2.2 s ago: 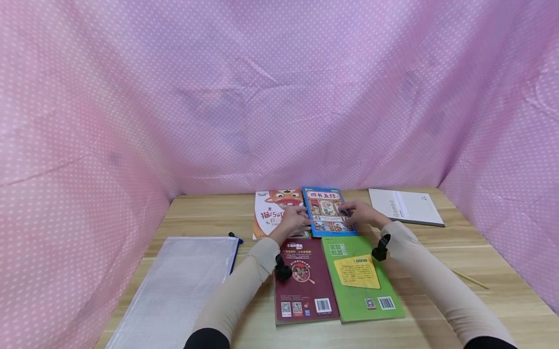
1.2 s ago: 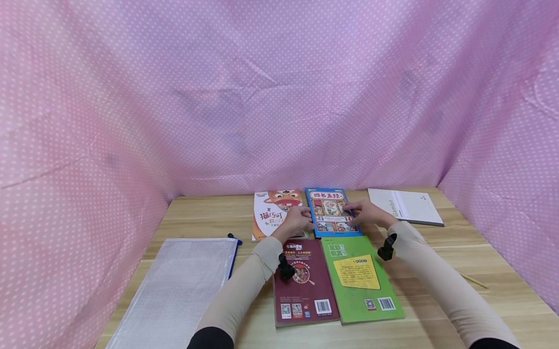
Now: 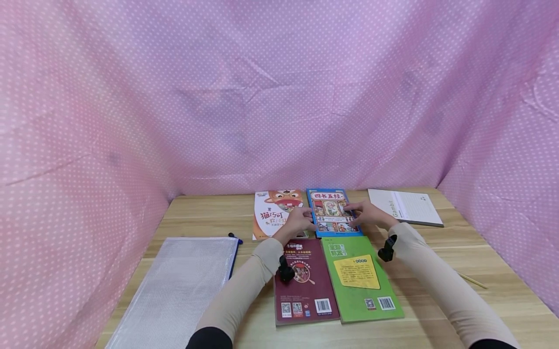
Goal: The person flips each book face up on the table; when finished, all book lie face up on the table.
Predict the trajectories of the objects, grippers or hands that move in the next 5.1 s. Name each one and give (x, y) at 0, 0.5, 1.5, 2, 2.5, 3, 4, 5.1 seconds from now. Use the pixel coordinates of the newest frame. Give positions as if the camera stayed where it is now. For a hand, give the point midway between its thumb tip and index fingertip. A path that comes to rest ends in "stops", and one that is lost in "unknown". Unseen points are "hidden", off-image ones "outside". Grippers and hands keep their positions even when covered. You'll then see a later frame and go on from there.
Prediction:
maroon detective book: (304, 279) (304, 279) (304, 279) (304, 279) (303, 278) (298, 278) (296, 279) (292, 279)
left hand: (314, 220) (314, 218) (294, 221) (280, 242) (274, 255) (269, 254) (267, 270) (265, 271)
right hand: (345, 218) (345, 217) (333, 218) (318, 243) (315, 260) (311, 259) stops

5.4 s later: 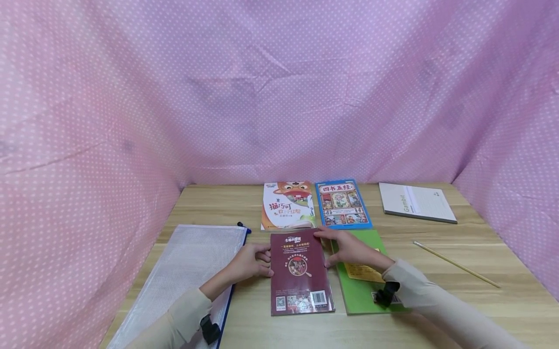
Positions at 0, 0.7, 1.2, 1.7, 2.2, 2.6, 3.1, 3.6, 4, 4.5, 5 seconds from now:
maroon detective book: (300, 270) (301, 269) (303, 268) (305, 266) (304, 264) (301, 263) (299, 263) (296, 262) (298, 263) (303, 263) (289, 260)
left hand: (273, 262) (275, 262) (280, 261) (287, 260) (292, 258) (292, 258) (295, 258) (291, 242) (293, 246) (290, 250) (277, 247)
right hand: (318, 251) (312, 243) (309, 241) (307, 236) (302, 229) (297, 226) (293, 223) (288, 223) (284, 225) (284, 228) (286, 232)

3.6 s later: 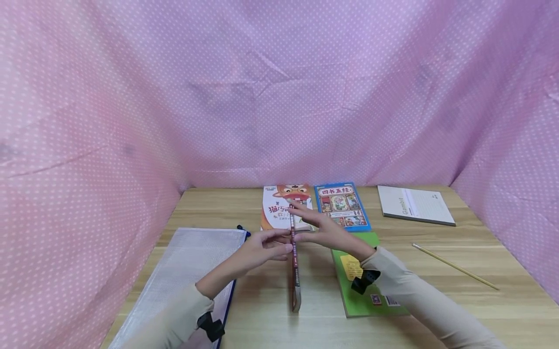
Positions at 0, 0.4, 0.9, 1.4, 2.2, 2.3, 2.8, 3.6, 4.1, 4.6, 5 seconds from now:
maroon detective book: (295, 264) (297, 264) (302, 264) (287, 262) (273, 262) (272, 263) (271, 267) (280, 269) (288, 270) (292, 270) (295, 271)
left hand: (290, 243) (292, 248) (289, 252) (276, 248) (256, 251) (254, 252) (246, 261) (252, 270) (260, 272) (265, 273) (266, 274)
right hand: (287, 225) (283, 227) (283, 229) (285, 234) (286, 248) (287, 249) (289, 253) (299, 256) (305, 256) (309, 255) (311, 255)

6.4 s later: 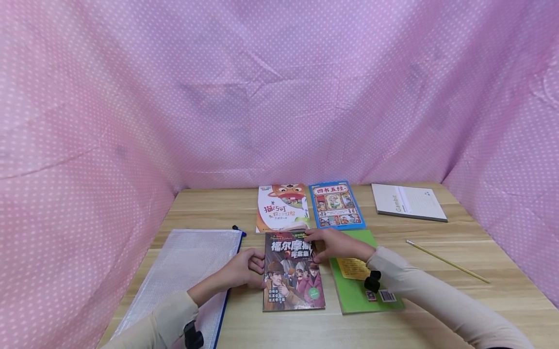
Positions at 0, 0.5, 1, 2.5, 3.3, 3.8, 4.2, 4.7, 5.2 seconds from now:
left hand: (263, 275) (262, 274) (265, 260) (334, 274) stops
right hand: (307, 253) (307, 253) (307, 249) (362, 235) (368, 242) stops

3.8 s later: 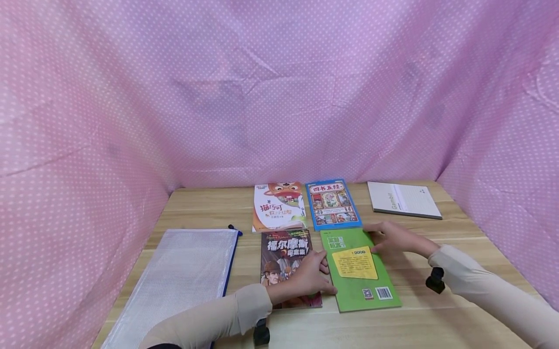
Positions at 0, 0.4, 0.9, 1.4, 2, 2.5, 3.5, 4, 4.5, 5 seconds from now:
right hand: (366, 242) (366, 242) (366, 241) (366, 239) (366, 238) (366, 236) (367, 230) (367, 226) (364, 224) (361, 222)

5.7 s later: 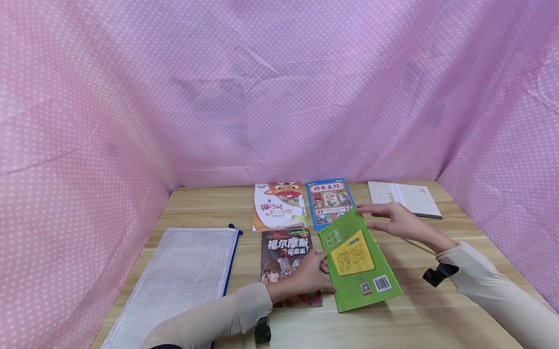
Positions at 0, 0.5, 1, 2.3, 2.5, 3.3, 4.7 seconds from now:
green book: (356, 258) (355, 257) (352, 257) (346, 258) (343, 258) (337, 259) (322, 259)
left hand: (332, 273) (332, 273) (332, 273) (333, 267) (334, 259) (327, 232) (309, 237)
right hand: (363, 219) (360, 219) (352, 217) (339, 215) (336, 216) (326, 218) (314, 240)

